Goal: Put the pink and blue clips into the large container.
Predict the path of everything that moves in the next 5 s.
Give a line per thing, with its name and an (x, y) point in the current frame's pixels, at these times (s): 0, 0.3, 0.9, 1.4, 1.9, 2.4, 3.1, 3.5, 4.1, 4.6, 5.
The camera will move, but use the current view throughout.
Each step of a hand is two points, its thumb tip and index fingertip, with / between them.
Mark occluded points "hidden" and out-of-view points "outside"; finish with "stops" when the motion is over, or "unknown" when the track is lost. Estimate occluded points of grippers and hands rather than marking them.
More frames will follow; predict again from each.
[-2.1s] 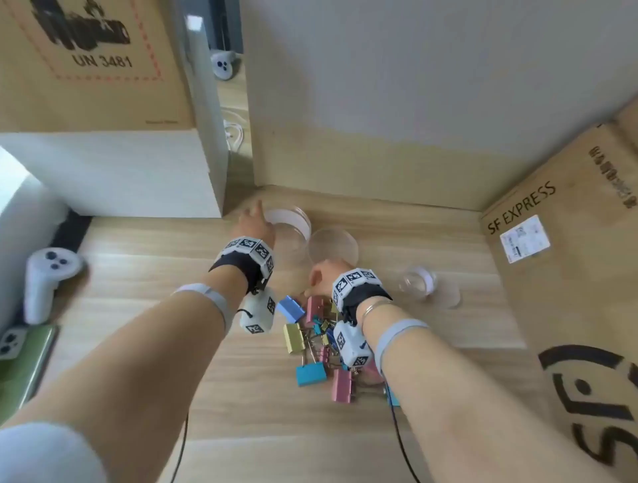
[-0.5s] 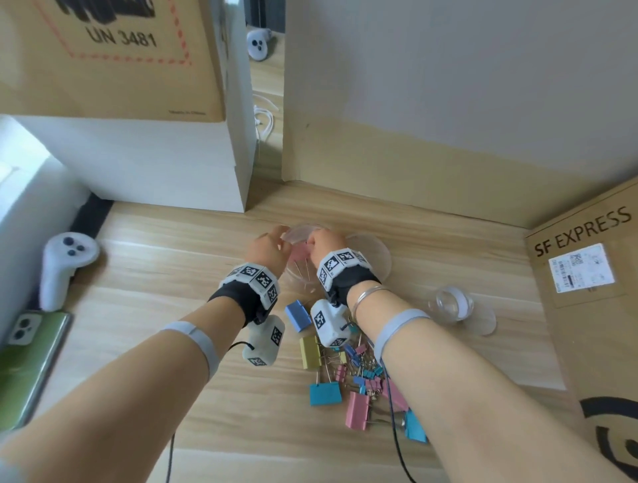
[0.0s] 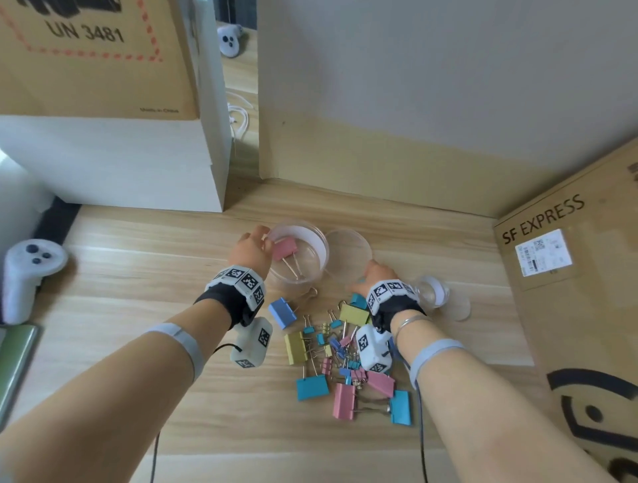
large teal binder clip: hidden (361, 284) (289, 254) (280, 267) stops
large blue binder clip: (282, 313) (282, 313) (282, 313) (282, 313) (283, 313) (358, 255) (384, 250) (368, 249) (356, 281) (364, 282) (356, 281)
large yellow binder clip: (353, 315) (353, 315) (353, 315) (353, 315) (353, 315) (353, 315) (374, 293) (327, 227) (352, 226) (328, 225) (323, 250)
left hand: (267, 237)/(268, 230) (267, 238)/(268, 232) (265, 234)/(268, 233) (267, 236)/(268, 236) (276, 255)/(273, 226) (346, 311)/(350, 301) (381, 297)/(371, 285) (336, 231)/(326, 218) (363, 229)/(352, 216) (336, 231)/(328, 217) (325, 258)/(331, 245)
right hand: (349, 287)/(367, 276) (355, 293)/(360, 284) (279, 251)/(288, 245) (284, 263)/(284, 270) (287, 324)/(284, 300) (356, 274)/(362, 245) (378, 264)/(389, 243) (363, 261)/(375, 239) (357, 286)/(353, 280) (361, 290)/(360, 279) (353, 285)/(351, 276)

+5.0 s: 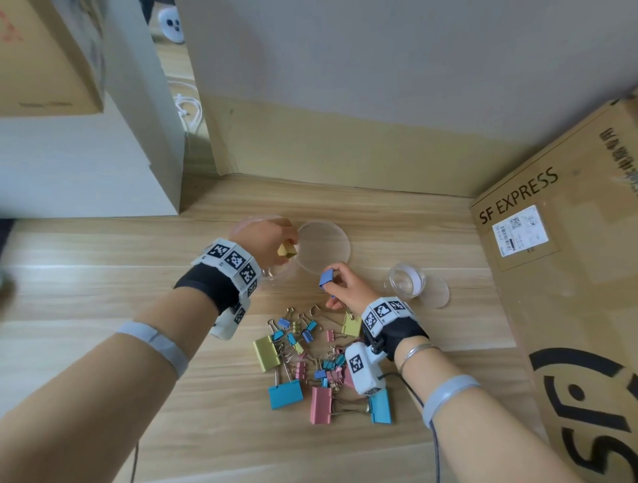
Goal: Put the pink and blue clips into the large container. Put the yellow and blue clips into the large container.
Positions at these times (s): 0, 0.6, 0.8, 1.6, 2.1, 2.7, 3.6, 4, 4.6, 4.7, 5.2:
large clear round container: (269, 249) (269, 249) (269, 249) (269, 249) (251, 242) (266, 257) (265, 256) (266, 257) (266, 257) (266, 257) (266, 266)
large blue binder clip: (326, 278) (310, 278) (304, 288) (302, 299) stops
large yellow binder clip: (287, 249) (287, 240) (280, 239) (272, 232) (274, 259) stops
left hand: (289, 257)/(295, 242) (270, 246)/(273, 245) (263, 265)/(261, 265) (254, 262)/(250, 258) (231, 222)/(250, 203) (240, 230)/(259, 225) (241, 231)/(260, 226) (246, 233)/(260, 226) (242, 231)/(261, 227) (241, 230)/(261, 227) (245, 236)/(263, 228)
right hand: (322, 283)/(321, 273) (306, 286)/(308, 270) (298, 300)/(303, 278) (306, 297)/(304, 288) (277, 243)/(277, 248) (257, 283)/(265, 286) (260, 271)/(258, 271) (266, 287)/(267, 292) (266, 285)/(267, 286) (263, 283)/(260, 282) (299, 264)/(298, 264)

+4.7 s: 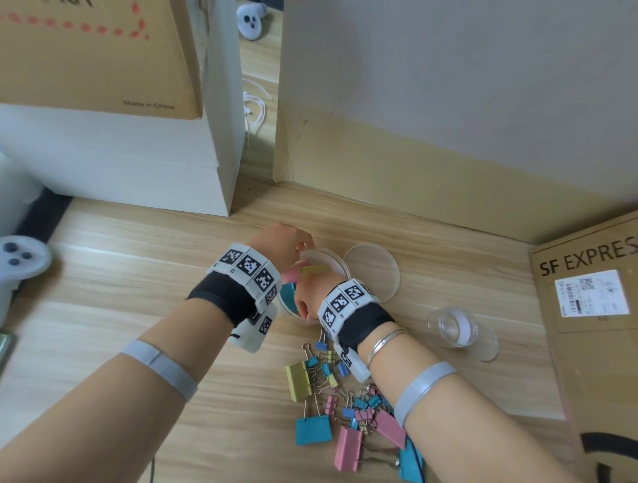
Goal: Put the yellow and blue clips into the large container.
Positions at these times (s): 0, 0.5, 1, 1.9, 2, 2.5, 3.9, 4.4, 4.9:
large clear round container: (316, 280) (314, 290) (321, 300) (307, 297) (307, 297) (310, 296) (315, 302) stops
large blue binder clip: (343, 330) (343, 330) (344, 331) (311, 267) (297, 282) (297, 291) stops
large yellow binder clip: (298, 380) (298, 380) (298, 380) (298, 380) (298, 380) (298, 380) hidden (334, 295) (329, 297)
large yellow binder clip: hidden hidden (394, 376) (394, 376) (394, 376) (394, 376) (392, 346) (388, 343) (407, 320)
left hand: (294, 247)/(313, 245) (297, 253)/(315, 247) (320, 267)/(336, 265) (293, 227)/(305, 223) (289, 237)/(296, 235) (297, 266)/(305, 241) (343, 363)/(346, 359) (330, 304)/(326, 289) (320, 295)/(329, 288)
right hand: (306, 304)/(301, 301) (351, 294)/(351, 294) (348, 330)/(354, 299) (307, 288)/(312, 241) (300, 301)/(296, 257) (328, 269)/(324, 263) (375, 346)/(376, 323) (370, 343)/(371, 320) (383, 315)/(387, 303)

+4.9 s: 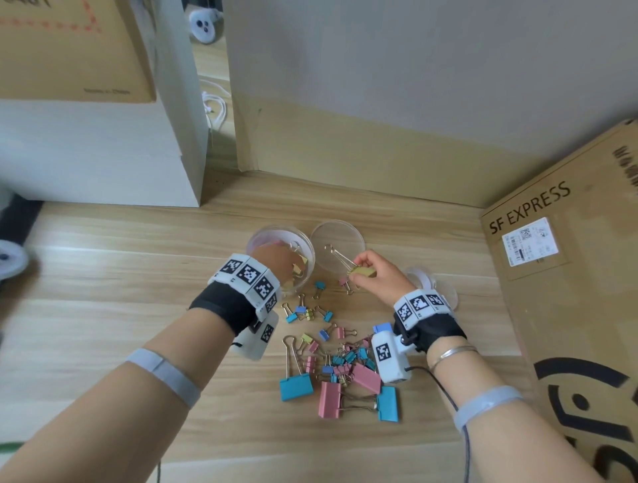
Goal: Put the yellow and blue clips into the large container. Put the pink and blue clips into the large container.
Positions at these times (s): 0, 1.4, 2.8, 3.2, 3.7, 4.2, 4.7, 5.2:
large yellow binder clip: (298, 266) hidden (273, 281) stops
large pink binder clip: (366, 377) (366, 377) (338, 295) (277, 238) (264, 249) (268, 244) stops
large blue binder clip: (383, 328) (383, 328) (383, 328) (378, 324) (374, 321) (370, 318) (380, 305) (353, 292)
left hand: (289, 265)/(299, 260) (287, 253)/(303, 222) (256, 237)/(271, 219) (250, 232)/(262, 222) (260, 234)/(264, 225) stops
right hand: (347, 275)/(351, 266) (356, 357)/(354, 344) (350, 303)/(342, 292) (292, 240)/(290, 235) (273, 245)/(270, 240) (384, 329)/(360, 303) (379, 317)/(376, 309) (345, 306)/(345, 294)

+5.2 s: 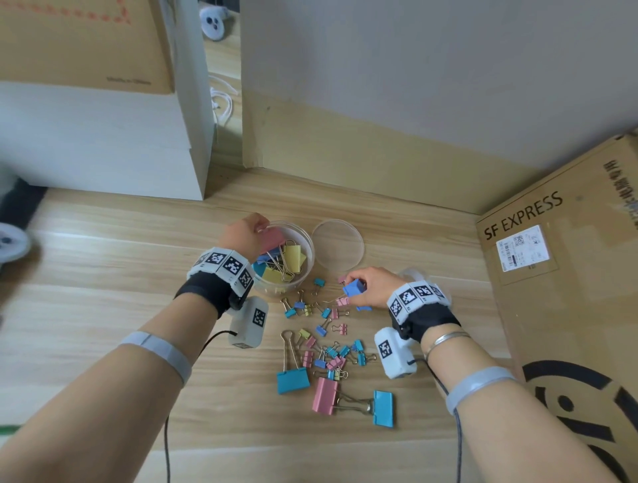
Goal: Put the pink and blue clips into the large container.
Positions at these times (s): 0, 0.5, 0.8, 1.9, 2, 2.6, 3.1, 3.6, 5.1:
large blue binder clip: (354, 288) (351, 287) (350, 286) (347, 283) (345, 283) (335, 285) (335, 283) (314, 226) (261, 262)
left hand: (268, 230)/(266, 222) (266, 229)/(268, 222) (264, 229)/(266, 222) (338, 304)/(334, 302) (337, 304)/(330, 303) (333, 309)/(334, 304) (332, 307)/(326, 303) (298, 247)/(285, 244) (240, 250)/(249, 232)
right hand: (344, 302)/(344, 291) (344, 296)/(344, 285) (338, 295)/(344, 287) (350, 295)/(361, 287) (347, 295)/(349, 297) (344, 301)/(337, 302) (350, 295)/(346, 280) (318, 241)/(313, 237) (294, 343)/(272, 346)

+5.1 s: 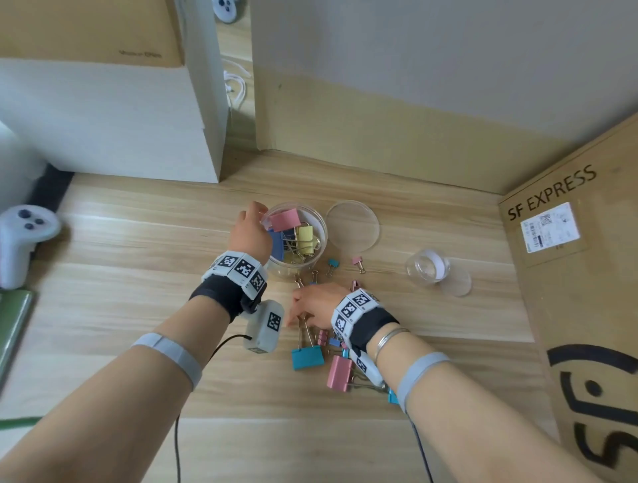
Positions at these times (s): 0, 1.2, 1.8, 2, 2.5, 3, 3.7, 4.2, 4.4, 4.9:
large teal binder clip: (308, 358) (289, 255) (295, 257) stops
large teal binder clip: (393, 397) (393, 397) (393, 397) (393, 397) (393, 397) hidden hidden (385, 321) (347, 267) (301, 240)
large pink binder clip: (340, 372) (340, 372) (340, 372) (340, 372) (340, 372) (341, 358) (326, 341) stops
left hand: (254, 229)/(263, 212) (256, 228)/(265, 212) (275, 228)/(271, 203) (279, 231)/(273, 204) (277, 234)/(273, 206) (278, 234)/(273, 206) (278, 234)/(273, 205) (282, 231)/(277, 202) (280, 223)/(278, 200) (272, 218)/(277, 203)
right hand: (309, 321)/(287, 324) (296, 215)/(284, 215) (356, 284)/(355, 285) (373, 349)/(375, 344) (369, 378)/(372, 367) (372, 357)/(378, 356) (364, 346)/(358, 334) (353, 290)/(353, 294) (348, 222)/(346, 222) (299, 194)/(291, 193)

